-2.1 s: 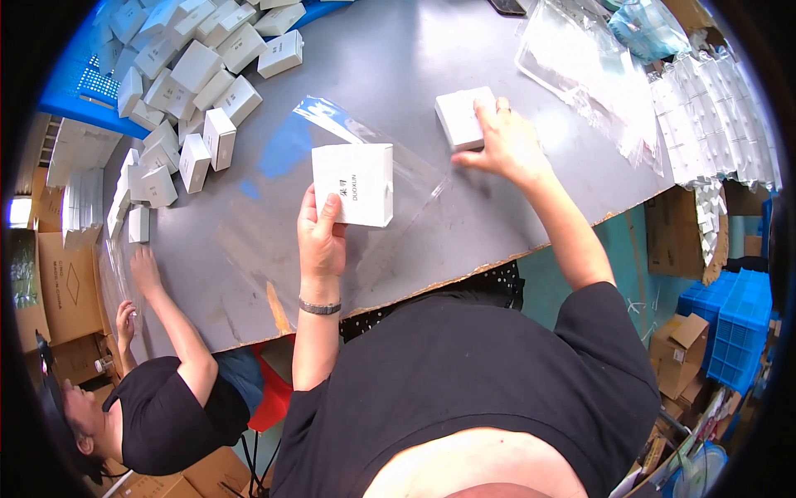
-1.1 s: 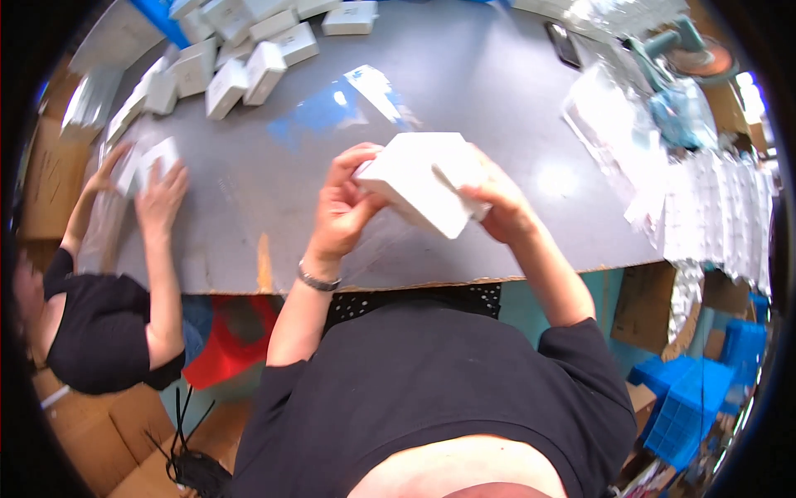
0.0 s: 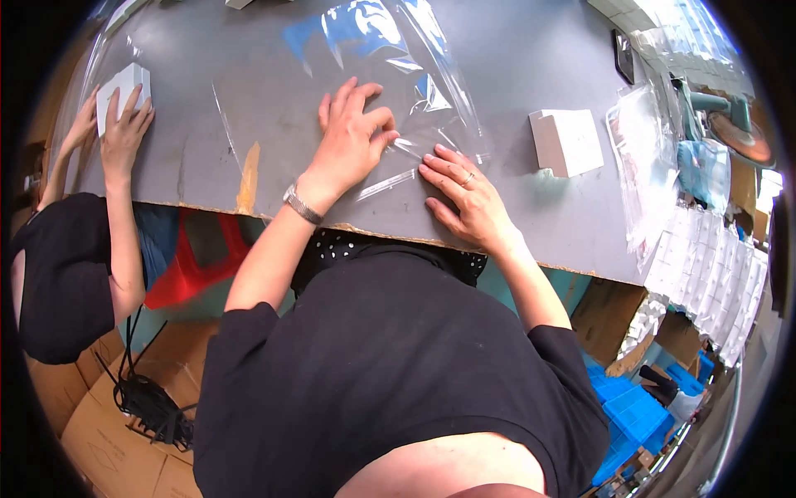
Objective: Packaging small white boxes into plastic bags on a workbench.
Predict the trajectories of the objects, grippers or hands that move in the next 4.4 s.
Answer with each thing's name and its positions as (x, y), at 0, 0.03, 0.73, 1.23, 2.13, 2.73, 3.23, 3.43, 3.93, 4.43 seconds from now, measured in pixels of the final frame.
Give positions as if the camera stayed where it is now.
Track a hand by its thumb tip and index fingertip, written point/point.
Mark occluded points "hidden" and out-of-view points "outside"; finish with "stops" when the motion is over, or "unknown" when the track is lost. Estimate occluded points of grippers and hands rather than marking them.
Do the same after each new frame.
small white box: (549, 144) (549, 144) (552, 138) (418, 104) (382, 8) (378, 22) (413, 18) (418, 34) stops
small white box: (575, 141) (575, 141) (578, 137) (442, 86) outside (394, 3) (427, 1) (430, 7) stops
clear plastic bag: (354, 93) (353, 97) (384, 93) (387, 104) (373, 70) (373, 97) (376, 98) (393, 111) stops
left hand: (392, 135)/(382, 125) (388, 130)/(377, 123) (381, 119)/(405, 99) (404, 143)/(451, 131) (323, 185)/(357, 140) (334, 203)/(364, 157) (336, 209)/(359, 162) (314, 210)/(325, 183) (280, 8)/outside (305, 1)/outside
right hand: (430, 204)/(422, 170) (433, 204)/(424, 172) (542, 164)/(588, 141) (430, 142)/(446, 94) (377, 40)/outside (381, 48)/(409, 2) (412, 61)/(402, 29) (437, 175)/(421, 159) (311, 1)/outside (278, 1)/outside

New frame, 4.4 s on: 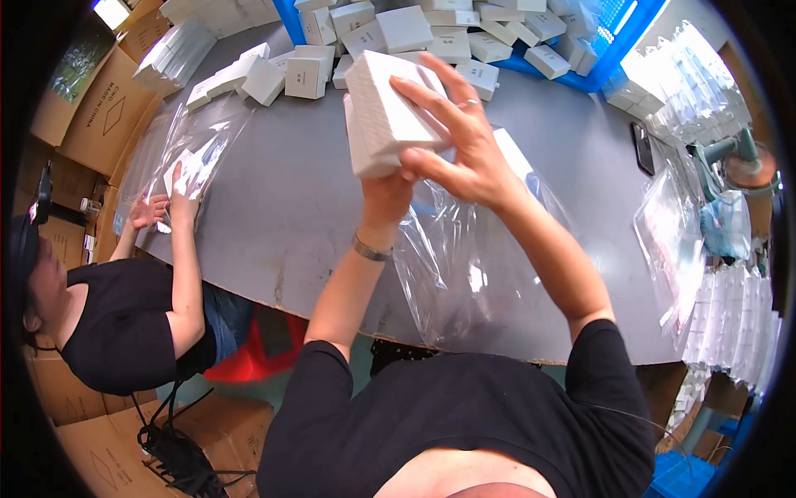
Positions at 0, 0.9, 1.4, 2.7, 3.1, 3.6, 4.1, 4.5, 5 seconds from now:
clear plastic bag: (470, 255) (470, 255) (465, 240) (444, 244) (444, 244) (444, 244) (447, 235) (453, 225) (457, 220)
small white box: (363, 131) (581, 335) (553, 318) (442, 207) stops
small white box: (398, 110) (600, 341) (578, 311) (445, 188) stops
small white box: (424, 86) (424, 86) (424, 86) (424, 86) (423, 93) (523, 138) (552, 309) (459, 286) (431, 275)
small white box: (479, 78) (479, 78) (479, 78) (479, 78) (472, 87) (564, 128) (577, 297) (468, 264) (438, 251)
left hand: (415, 164)/(370, 109) (583, 356)/(582, 292) (443, 305)/(472, 288) (408, 220)/(405, 212) (428, 114)/(393, 79) (539, 173)/(538, 142) (434, 308)/(435, 283) (434, 304)/(434, 300) (412, 306)/(398, 306)
right hand: (402, 168)/(402, 83) (573, 365)/(618, 319) (558, 338)/(574, 304) (539, 278)/(503, 255) (480, 117)/(485, 77) (535, 191)/(577, 121) (560, 334)/(578, 292) (482, 304)/(473, 257) (452, 292)/(443, 241)

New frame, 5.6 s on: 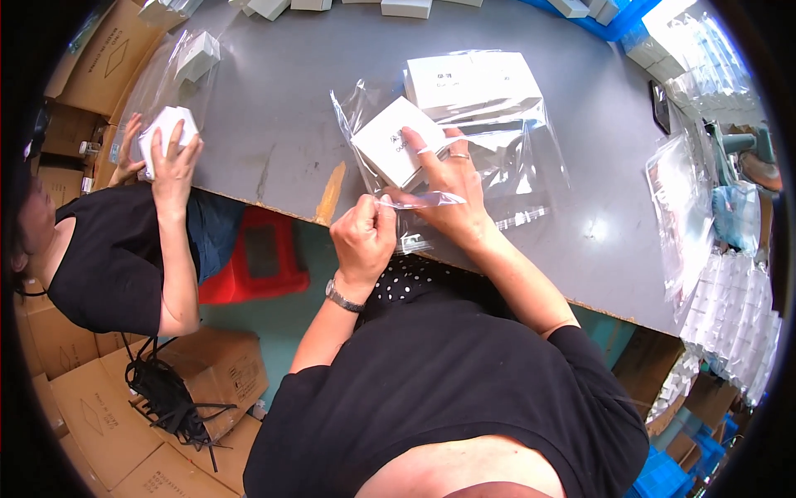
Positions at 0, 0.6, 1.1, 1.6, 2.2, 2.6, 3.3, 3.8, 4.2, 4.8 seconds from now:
clear plastic bag: (454, 149) (451, 151) (445, 151) (439, 143) (441, 140) (433, 137) (401, 119) (451, 123) (453, 125) (458, 132)
small white box: (444, 106) (444, 106) (444, 106) (444, 106) (444, 106) (444, 106) (444, 106) (444, 106) (393, 113) (391, 112)
small white box: (442, 81) (442, 81) (442, 81) (442, 81) (442, 81) (442, 81) (442, 81) (442, 81) (399, 84) (401, 84)
small white box: (388, 157) (384, 168) (393, 172) (379, 163) (379, 165) (371, 152) (360, 158) (407, 165) stops
small white box: (399, 138) (395, 148) (391, 147) (381, 140) (380, 143) (378, 129) (366, 135) (440, 150) stops
left hand: (390, 199)/(376, 219) (391, 206)/(382, 214) (383, 209)/(370, 215) (382, 197)/(370, 181) (377, 197)/(374, 191) (372, 187)/(370, 179) (396, 181)/(396, 177) (343, 125)/(329, 99) (382, 109)/(378, 70) (378, 107)/(376, 71)
right hand: (398, 194)/(409, 129) (409, 191)/(403, 143) (436, 163)/(438, 115) (409, 180)/(408, 135) (400, 187)/(407, 132) (422, 151)/(410, 126) (402, 174)/(391, 121) (464, 189)/(444, 135) (471, 197)/(447, 140) (455, 201)/(442, 145)

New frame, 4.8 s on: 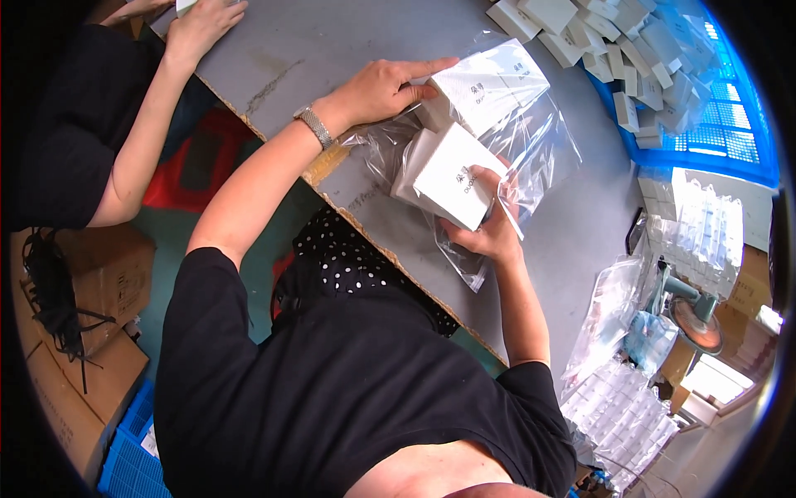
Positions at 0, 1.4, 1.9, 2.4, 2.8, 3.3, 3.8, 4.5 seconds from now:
small white box: (513, 126) (513, 126) (502, 147) (489, 169) (479, 187) hidden hidden hidden
small white box: (516, 70) (516, 70) (516, 70) (501, 73) (506, 180) hidden hidden (520, 108)
clear plastic bag: (473, 156) (431, 125) (430, 125) (409, 113) (421, 118) (417, 112) (394, 72) (458, 161)
small white box: (448, 110) (440, 96) (440, 96) (439, 75) (436, 189) hidden hidden (443, 117)
small white box: (476, 92) (447, 65) (447, 65) (434, 48) (441, 158) (438, 134) (435, 107) (471, 111)
small white box: (423, 171) (351, 127) (343, 129) (337, 105) (360, 117) (339, 138) (382, 44) (381, 171)
small white box: (460, 177) (384, 107) (375, 110) (348, 75) (395, 67) (352, 88) (431, 7) (416, 159)
left hand: (430, 93)/(458, 61) (354, 180)/(343, 192) (355, 190)/(345, 198) (271, 95)/(280, 128) (317, 0)/(298, 27) (309, 38)/(287, 71) outside (390, 235)/(376, 241)
right hand: (446, 223)/(471, 169) (378, 164)/(423, 119) (363, 172)/(369, 173) (465, 187)/(482, 145) (511, 146)/(524, 155) (385, 156)/(379, 84) (491, 70)/(483, 61) (416, 209)/(417, 199)

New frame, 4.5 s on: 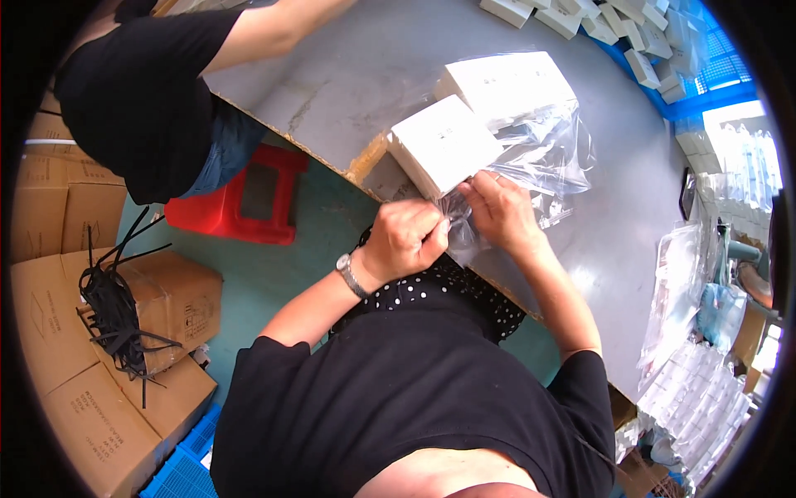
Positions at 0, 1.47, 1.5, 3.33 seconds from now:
small white box: (535, 81) (474, 41) stops
clear plastic bag: (498, 149) (452, 126) (452, 129) (462, 172)
small white box: (466, 102) (434, 87) (434, 87) hidden
small white box: (485, 87) (442, 66) stops
small white box: (423, 162) (375, 138) (377, 134) hidden
small white box: (448, 139) (371, 105) stops
left hand: (439, 218)/(428, 226) (417, 226)/(408, 232) (413, 228)/(404, 233) (495, 36)/(486, 16)
right hand: (463, 194)/(462, 185) (402, 141)/(420, 142) (402, 145)/(419, 143) unknown

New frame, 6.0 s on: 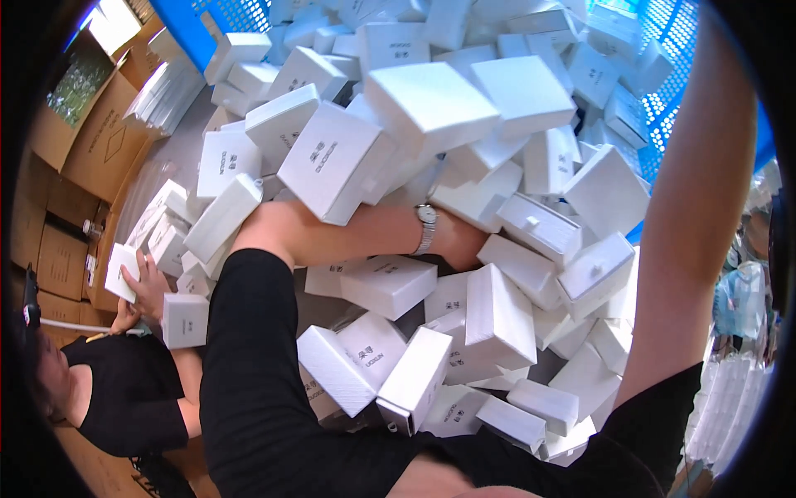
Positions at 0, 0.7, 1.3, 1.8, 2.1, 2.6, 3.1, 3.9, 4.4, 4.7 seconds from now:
small white box: (351, 387) (351, 387) (351, 387) (351, 387) (351, 387) (358, 365) (355, 349) stops
clear plastic bag: (366, 431) (366, 431) (366, 431) (366, 431) (366, 431) (355, 427) (360, 429) (360, 429) (360, 429) (356, 417)
small white box: (311, 401) (311, 401) (311, 401) (311, 401) (311, 401) (320, 399) (302, 373) stops
small white box: (281, 399) (281, 399) (281, 399) (281, 399) (281, 399) (289, 415) (264, 391) stops
heap of small white boxes: (423, 199) (451, 196) (464, 321) (407, 315) (389, 295) (392, 330) stops
small white box: hidden hidden (437, 416) (437, 416) (437, 416) (471, 439) (467, 475) (439, 473) (480, 475) (472, 466)
small white box: hidden hidden hidden hidden hidden (545, 417) (545, 417) (516, 448) (497, 492) (486, 474)
left hand: (488, 267)/(498, 251) (493, 205)/(504, 197) (376, 247)/(391, 222) (382, 353)/(389, 333) (369, 311)/(354, 261) (334, 383)/(334, 352) (454, 460)/(466, 433) (421, 468)/(461, 422) (467, 491)/(480, 458) (338, 423)/(342, 411)

